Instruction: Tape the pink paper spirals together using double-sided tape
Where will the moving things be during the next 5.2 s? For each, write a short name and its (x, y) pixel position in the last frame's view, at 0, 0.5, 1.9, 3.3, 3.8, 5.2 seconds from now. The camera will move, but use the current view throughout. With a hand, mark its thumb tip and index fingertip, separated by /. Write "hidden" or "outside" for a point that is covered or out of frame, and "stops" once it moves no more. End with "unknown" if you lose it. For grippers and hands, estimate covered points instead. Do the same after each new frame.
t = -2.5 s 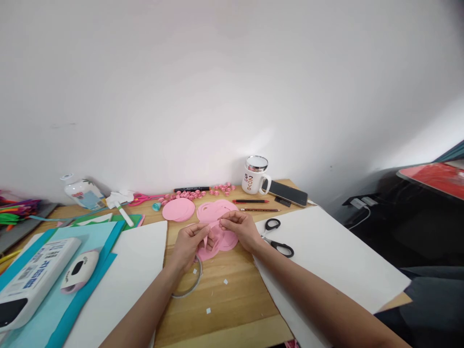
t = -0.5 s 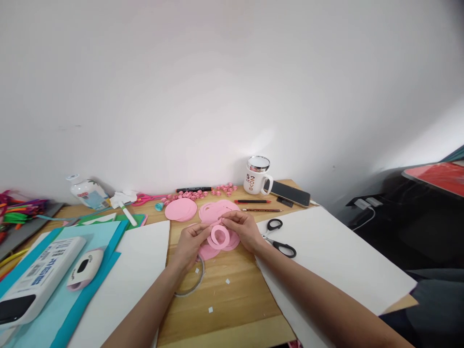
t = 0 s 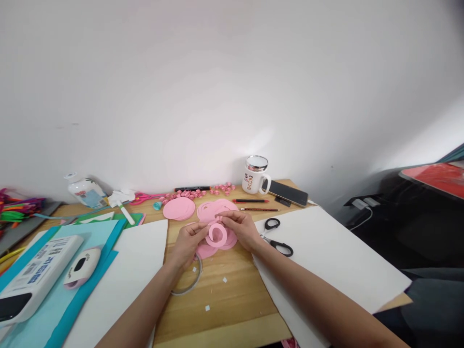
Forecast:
right hand: (223, 219)/(220, 216) (223, 219)/(219, 216) (221, 220)/(218, 217) (221, 223)/(219, 220) (221, 221)/(217, 219) (217, 231)/(218, 227)

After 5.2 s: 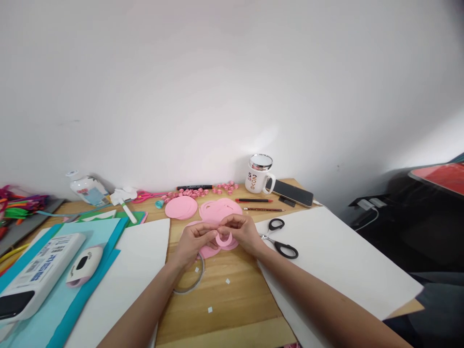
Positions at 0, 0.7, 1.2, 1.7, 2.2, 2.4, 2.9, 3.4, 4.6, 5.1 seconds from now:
pink paper spiral: (223, 236) (221, 235) (220, 235) (220, 232) (219, 234) (219, 235) (220, 237) (218, 236) (214, 230) (219, 229)
left hand: (219, 233)/(221, 230) (217, 232)/(219, 228) (217, 230)/(219, 230) (217, 231)/(220, 228) (218, 232)/(221, 231) (219, 232)/(220, 233) (219, 232)/(219, 236) (219, 231)/(218, 238) (213, 227)/(212, 226) (219, 230)/(217, 228)

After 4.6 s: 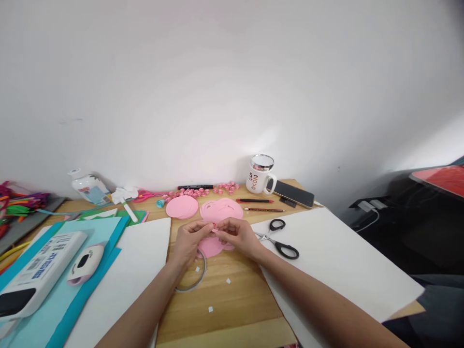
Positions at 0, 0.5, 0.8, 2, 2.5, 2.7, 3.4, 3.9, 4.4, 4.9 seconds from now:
left hand: (214, 227)/(214, 225) (220, 230)/(218, 228) (220, 229)/(219, 227) (220, 229)/(219, 228) (221, 230)/(221, 228) (221, 231)/(221, 231) (223, 233)/(222, 230) (222, 232)/(219, 225) stops
right hand: (216, 235)/(216, 230) (221, 229)/(222, 222) (220, 229)/(221, 226) (220, 228)/(220, 228) (220, 229)/(220, 228) (220, 232)/(223, 228) (222, 231)/(225, 230) (222, 230)/(224, 230) (220, 229)/(224, 228) (220, 232)/(225, 231)

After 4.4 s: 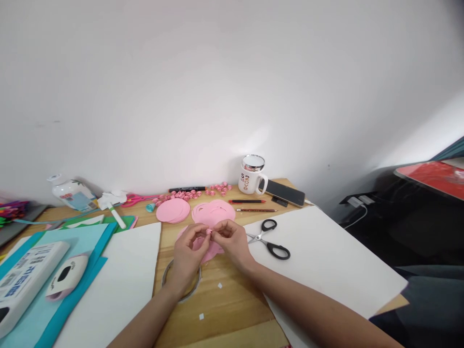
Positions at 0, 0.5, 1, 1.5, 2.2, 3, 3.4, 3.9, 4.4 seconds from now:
pink paper spiral: (209, 232) (207, 232) (211, 233) (206, 231) (190, 221) (197, 225) stops
double-sided tape roll: (182, 278) (182, 278) (182, 278) (182, 278) (184, 266) (184, 279) stops
black-handled scissors: (268, 239) (268, 239) (268, 239) (268, 239) (268, 239) (268, 239) (264, 235) (259, 235) (219, 275)
left hand: (210, 236)/(210, 229) (210, 235)/(209, 226) (212, 235)/(213, 230) (205, 231)/(206, 226) (193, 224)/(193, 220) (198, 226)/(198, 221) stops
right hand: (211, 233)/(215, 232) (211, 236)/(216, 235) (211, 236)/(215, 234) (208, 236)/(209, 233) (196, 271)/(191, 269) unknown

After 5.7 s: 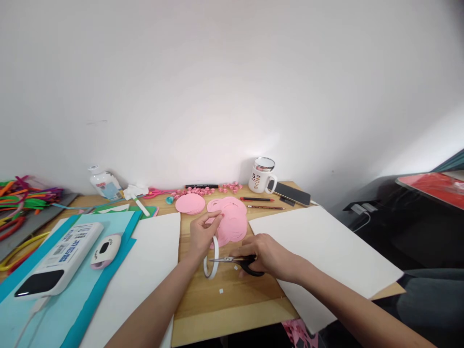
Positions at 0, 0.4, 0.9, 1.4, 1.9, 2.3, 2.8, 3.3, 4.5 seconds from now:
pink paper spiral: (220, 216) (226, 219) (223, 221) (224, 219) (226, 219) (227, 220) (228, 221) (230, 224) (228, 220)
black-handled scissors: (239, 261) (242, 244) (281, 232) stops
left hand: (223, 217)/(222, 213) (229, 220)/(228, 217) (224, 224)/(226, 221) (227, 221)/(226, 218) (228, 220)/(228, 218) (229, 221)/(228, 218) (230, 222)/(230, 220) (232, 224)/(233, 223) (229, 222)/(230, 219)
right hand: (243, 265)/(235, 264) (248, 250)/(235, 239) (291, 241)/(272, 229) (265, 225)/(264, 228) (264, 226)/(264, 231) (264, 225)/(264, 230) (264, 223)/(265, 229) (245, 222)/(249, 228) (235, 221)/(236, 228)

